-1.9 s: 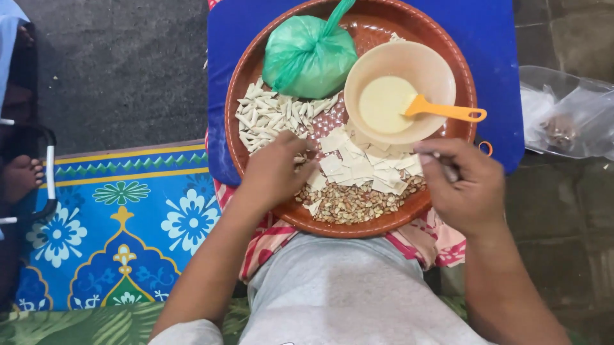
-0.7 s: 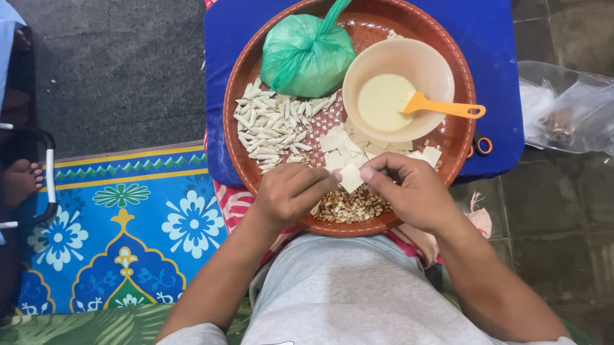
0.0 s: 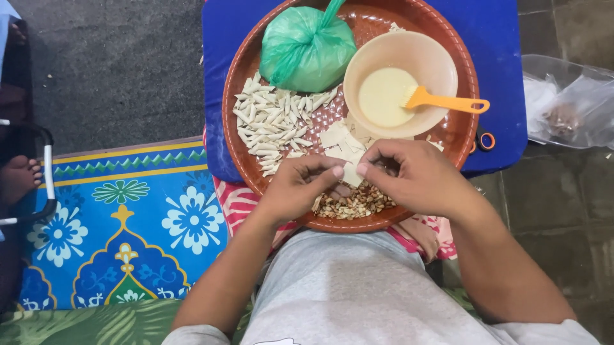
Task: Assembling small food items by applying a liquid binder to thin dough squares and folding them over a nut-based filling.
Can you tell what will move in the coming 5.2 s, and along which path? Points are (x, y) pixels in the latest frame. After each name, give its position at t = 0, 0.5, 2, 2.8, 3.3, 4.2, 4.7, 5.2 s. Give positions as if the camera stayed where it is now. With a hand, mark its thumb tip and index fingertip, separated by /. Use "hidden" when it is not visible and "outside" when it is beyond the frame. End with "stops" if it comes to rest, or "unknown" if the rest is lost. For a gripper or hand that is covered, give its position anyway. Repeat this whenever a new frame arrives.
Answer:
thin pale dough square: (352, 173) (326, 148) (330, 145) (329, 147) (329, 145) (322, 141) (322, 141) (338, 148)
left hand: (336, 175)/(345, 168) (310, 150)/(316, 147) (316, 149)/(319, 148) (318, 150)/(320, 146) (316, 150)/(319, 146) (308, 146)/(311, 141) (308, 147)/(310, 142) (326, 157)/(329, 150)
right hand: (362, 172)/(366, 176) (369, 185)/(364, 184) (354, 197)/(352, 194) (347, 190)/(356, 183) (352, 193)/(357, 183) (347, 181)/(351, 177) (338, 185)/(345, 180) (371, 183)/(375, 176)

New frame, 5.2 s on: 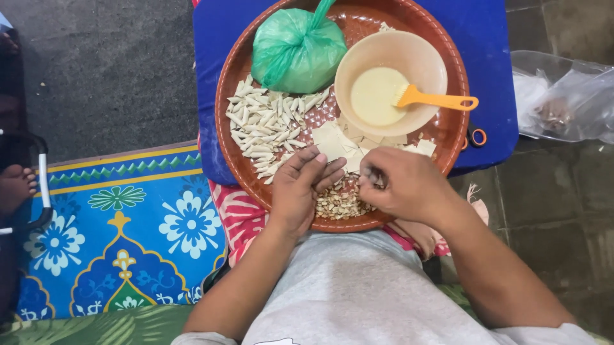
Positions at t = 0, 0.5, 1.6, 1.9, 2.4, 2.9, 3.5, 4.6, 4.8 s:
thin pale dough square: (332, 149) (339, 150) (347, 165) (344, 165) (342, 163) (347, 159) stops
left hand: (321, 159)/(323, 151) (332, 168)/(330, 155) (354, 183)/(342, 163) (351, 179)/(339, 163) (344, 173)/(339, 163) (339, 174)/(339, 159) (344, 177)/(344, 164) (335, 177)/(341, 159) (331, 177)/(342, 158)
right hand: (366, 184)/(370, 176) (346, 160)/(345, 159) (366, 173)/(353, 171) (364, 177)/(352, 173) (362, 173)/(351, 172) (352, 170)/(351, 170) (354, 171)/(358, 167) (353, 167)/(354, 160) (350, 166)/(356, 161)

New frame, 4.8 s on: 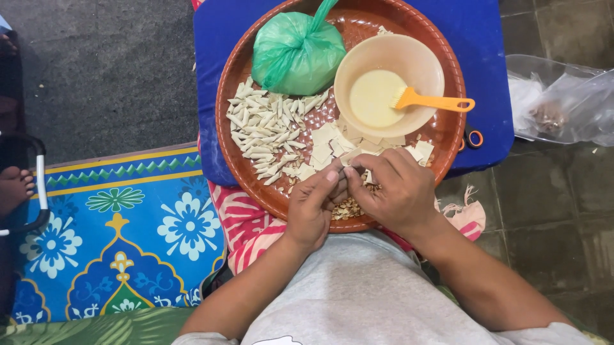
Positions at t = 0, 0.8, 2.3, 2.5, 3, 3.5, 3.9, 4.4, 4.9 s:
right hand: (349, 165)/(354, 161) (357, 161)/(355, 155) (352, 159)/(358, 156) (355, 157)/(361, 154) (357, 159)/(357, 155) (358, 160)/(358, 158) (357, 159)/(362, 159) (364, 153)/(361, 153) (358, 159)/(357, 151)

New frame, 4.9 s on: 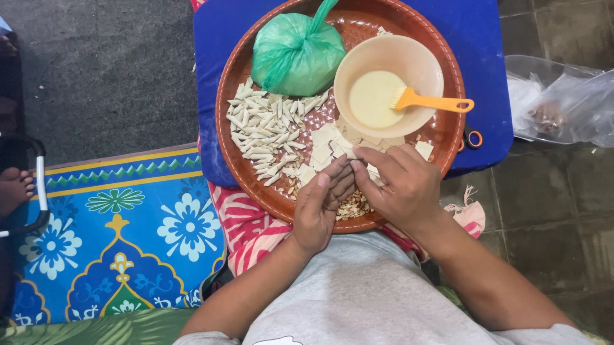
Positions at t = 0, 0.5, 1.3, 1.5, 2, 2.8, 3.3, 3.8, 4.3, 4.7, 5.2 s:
thin pale dough square: (351, 156) (342, 165) (345, 183) (345, 186) (348, 187) (348, 180) (347, 182) (351, 179) (349, 177) (329, 166) (272, 147)
left hand: (324, 180)/(347, 154) (344, 169)/(345, 162) (351, 188)/(347, 185) (354, 191)/(349, 188) (355, 189)/(353, 187) (354, 184)/(352, 176) (355, 188)/(355, 177) (355, 186)/(362, 168) (353, 185)/(352, 174) (322, 171)/(331, 167) (267, 149)/(272, 146)
right hand: (358, 159)/(356, 151) (348, 169)/(347, 161) (356, 188)/(351, 180) (360, 185)/(354, 182) (368, 185)/(359, 183) (359, 188)/(355, 176) (363, 181)/(360, 182) (365, 181)/(357, 182) (355, 188)/(353, 179) (367, 183)/(367, 171) (387, 173)/(388, 160)

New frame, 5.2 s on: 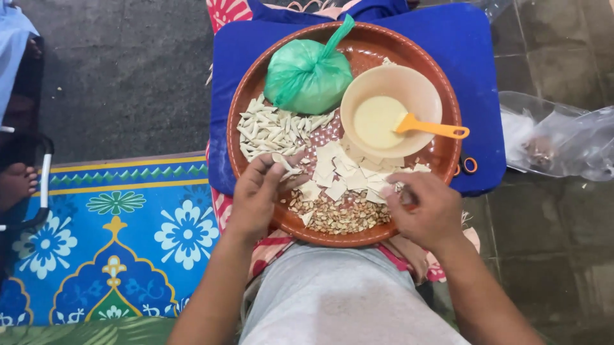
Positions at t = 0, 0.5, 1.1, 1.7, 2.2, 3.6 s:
thin pale dough square: (282, 162) (290, 172) hidden hidden hidden hidden
left hand: (277, 164)/(282, 161) (282, 173)/(290, 169) (279, 169)/(279, 161) (314, 140)/(315, 134) (318, 134)/(315, 136) (328, 227)/(321, 219)
right hand: (388, 192)/(389, 180) (356, 207)/(357, 198) (383, 228)/(385, 226) (435, 258)/(435, 266) (467, 173)/(475, 172) (374, 206)/(375, 202)

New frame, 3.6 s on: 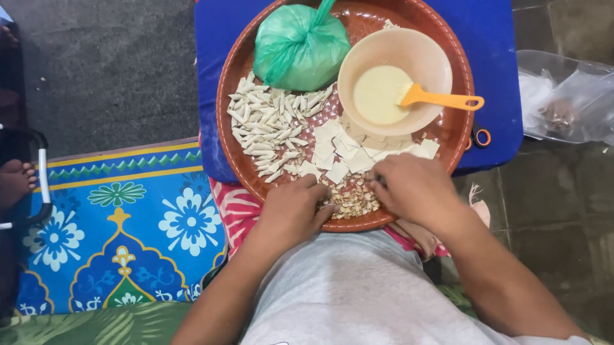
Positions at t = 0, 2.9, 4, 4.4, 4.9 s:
left hand: (331, 210)/(324, 202) (308, 148)/(290, 133) (352, 160)/(361, 149) (354, 162)/(362, 149) (357, 165)/(362, 151)
right hand: (380, 187)/(381, 182) (375, 206)/(373, 197) (411, 150)/(413, 142) (394, 168)/(394, 155) (398, 162)/(401, 153)

